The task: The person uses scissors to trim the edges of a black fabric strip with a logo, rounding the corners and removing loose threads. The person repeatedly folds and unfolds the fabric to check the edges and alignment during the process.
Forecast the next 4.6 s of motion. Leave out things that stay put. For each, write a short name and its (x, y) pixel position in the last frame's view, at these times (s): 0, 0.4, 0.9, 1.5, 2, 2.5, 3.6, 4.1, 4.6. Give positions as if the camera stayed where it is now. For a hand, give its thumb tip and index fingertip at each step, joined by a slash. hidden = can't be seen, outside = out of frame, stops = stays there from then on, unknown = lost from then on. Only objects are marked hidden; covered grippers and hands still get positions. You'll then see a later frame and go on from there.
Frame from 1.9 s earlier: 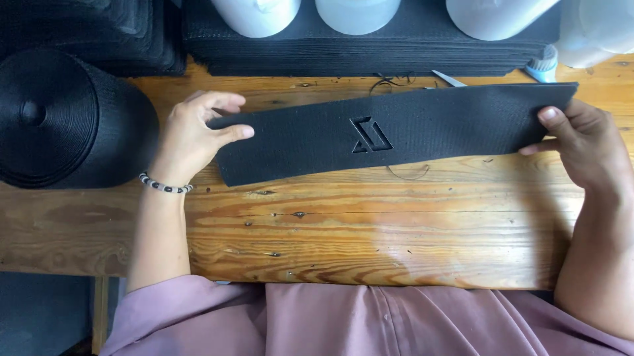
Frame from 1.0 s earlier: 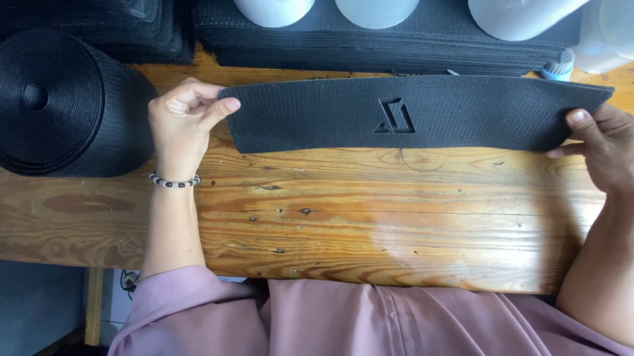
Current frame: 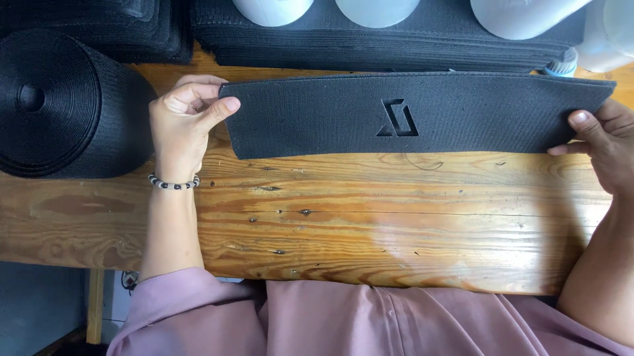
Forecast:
black fabric strip with logo: (408, 115) (406, 115) (401, 114) (387, 114) stops
left hand: (238, 101)/(228, 94) (236, 98)/(223, 98) (224, 88)/(212, 89) (215, 81)/(203, 83) (214, 81)/(202, 84) stops
right hand: (575, 113)/(564, 103) (574, 114)/(565, 105) (563, 121)/(562, 117) (562, 112)/(561, 127) (568, 110)/(560, 129) (569, 111)/(567, 123) (571, 108)/(570, 121) (567, 111)/(568, 126) (569, 110)/(566, 127)

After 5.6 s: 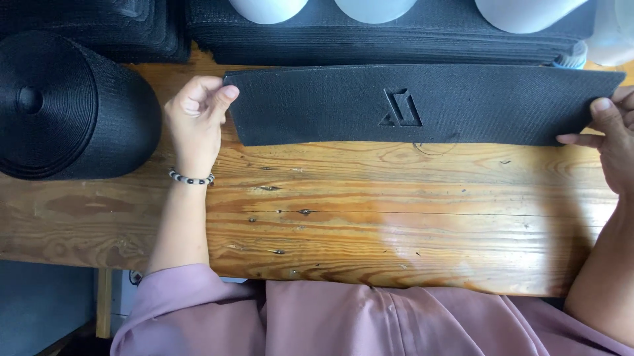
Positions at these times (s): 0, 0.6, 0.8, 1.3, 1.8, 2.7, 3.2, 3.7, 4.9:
black fabric strip with logo: (412, 105) (416, 99) (417, 100) (418, 101) (420, 103) (412, 103) (422, 117) (436, 140) (471, 164)
left hand: (234, 87)/(227, 91) (239, 92)/(230, 90) (240, 93)/(232, 90) (241, 97)/(234, 88) (240, 98)/(233, 93) (233, 92)/(223, 89) (253, 101)/(244, 82) (278, 114)/(232, 58) (342, 153)/(327, 165)
right hand: (600, 103)/(602, 103) (601, 102)/(606, 104) (602, 103)/(605, 105) (602, 103)/(605, 104) (603, 103)/(610, 105) (598, 110)/(607, 109) (595, 117)/(596, 100) (552, 110)/(546, 79) (362, 97)/(361, 95)

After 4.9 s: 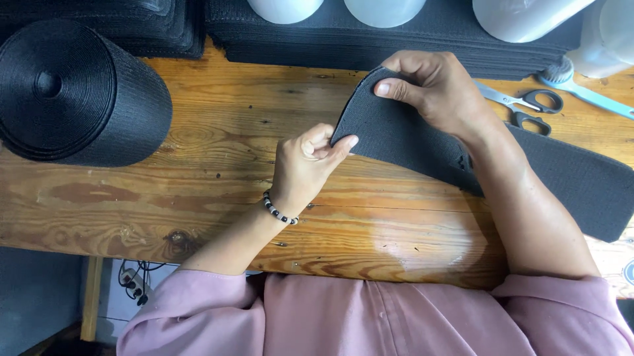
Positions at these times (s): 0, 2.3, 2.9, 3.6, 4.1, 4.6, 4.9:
black fabric strip with logo: (475, 153) (412, 115) (411, 116) (400, 106) (400, 109) (400, 109) (379, 115)
left hand: (353, 142)/(337, 154) (328, 126)/(328, 97) (261, 110)/(244, 89) (233, 94)/(221, 99) (233, 94)/(220, 102) (230, 94)/(216, 99) (210, 87)/(198, 100)

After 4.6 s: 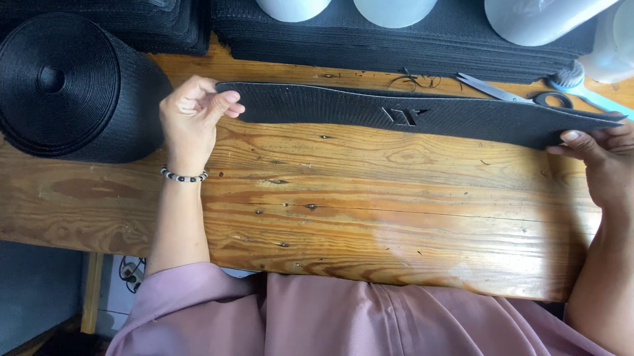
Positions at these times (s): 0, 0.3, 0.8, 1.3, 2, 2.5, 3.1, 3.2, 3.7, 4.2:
black fabric strip with logo: (408, 112) (387, 118) (389, 128) (377, 141) (368, 146) (344, 159) (331, 152) (331, 153) (331, 153) (339, 152)
left hand: (236, 93)/(222, 98) (216, 86)/(203, 99) (215, 102)/(200, 116) (214, 122)/(205, 127) (245, 117)/(230, 90) (497, 129)/(495, 120) (474, 123)/(469, 114) (475, 124)/(469, 115) (477, 123)/(468, 121) (477, 112)/(458, 111)
right hand: (565, 134)/(570, 110) (545, 145)/(563, 155) (547, 155)/(557, 160) (531, 161)/(535, 167) (521, 164)/(529, 170) (486, 168)/(482, 166) (465, 164)/(462, 163) (466, 164)/(463, 164) (463, 164)/(461, 163) (464, 169)/(464, 176)

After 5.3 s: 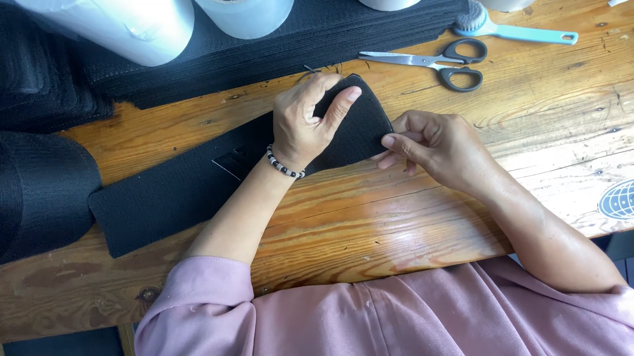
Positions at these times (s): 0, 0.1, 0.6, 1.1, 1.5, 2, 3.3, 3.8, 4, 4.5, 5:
black-handled scissors: (432, 61) (432, 61) (432, 61) (430, 65) (428, 70) (427, 77) (436, 80) (435, 80) (433, 78) (403, 132) (396, 145)
left hand: (358, 90)/(344, 84) (357, 89)/(344, 84) (351, 85)/(340, 80) (339, 83)/(333, 78) (335, 80)/(327, 76) (331, 79)/(324, 75) (357, 95)/(336, 73) (351, 93)/(335, 74) (347, 91)/(332, 74) (331, 81)/(316, 65) (337, 87)/(317, 65)
right hand: (382, 140)/(382, 149) (381, 143)/(380, 148) (381, 143)/(378, 152) (464, 99)/(463, 71) (468, 86)/(458, 69) (458, 99)/(460, 54) (382, 126)/(390, 120) (379, 126)/(386, 120) (380, 127)/(386, 119) (392, 165)/(386, 161) (389, 188)/(397, 166)

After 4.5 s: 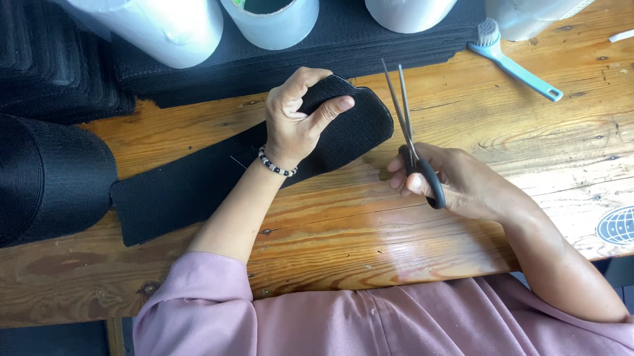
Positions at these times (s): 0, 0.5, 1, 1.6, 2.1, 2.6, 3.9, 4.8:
black fabric strip with logo: (255, 166) (255, 164) (255, 164) (257, 165) (263, 184) (268, 181) (258, 181) (258, 179)
black-handled scissors: (410, 146) (403, 158) (407, 147) (433, 111) (429, 116) (418, 109) (395, 148) (397, 148)
left hand: (347, 94)/(333, 78) (351, 100)/(334, 79) (353, 103)/(336, 82) (360, 106)/(345, 88) (362, 117)/(351, 105) (362, 122)/(359, 102) (349, 114)/(344, 103) (350, 115)/(344, 100)
right hand: (399, 176)/(392, 173) (394, 199)/(402, 178) (395, 191)/(414, 165) (393, 138)/(404, 140) (390, 142)/(400, 144) (383, 140)/(390, 136) (389, 191)/(411, 175) (390, 187)/(430, 173)

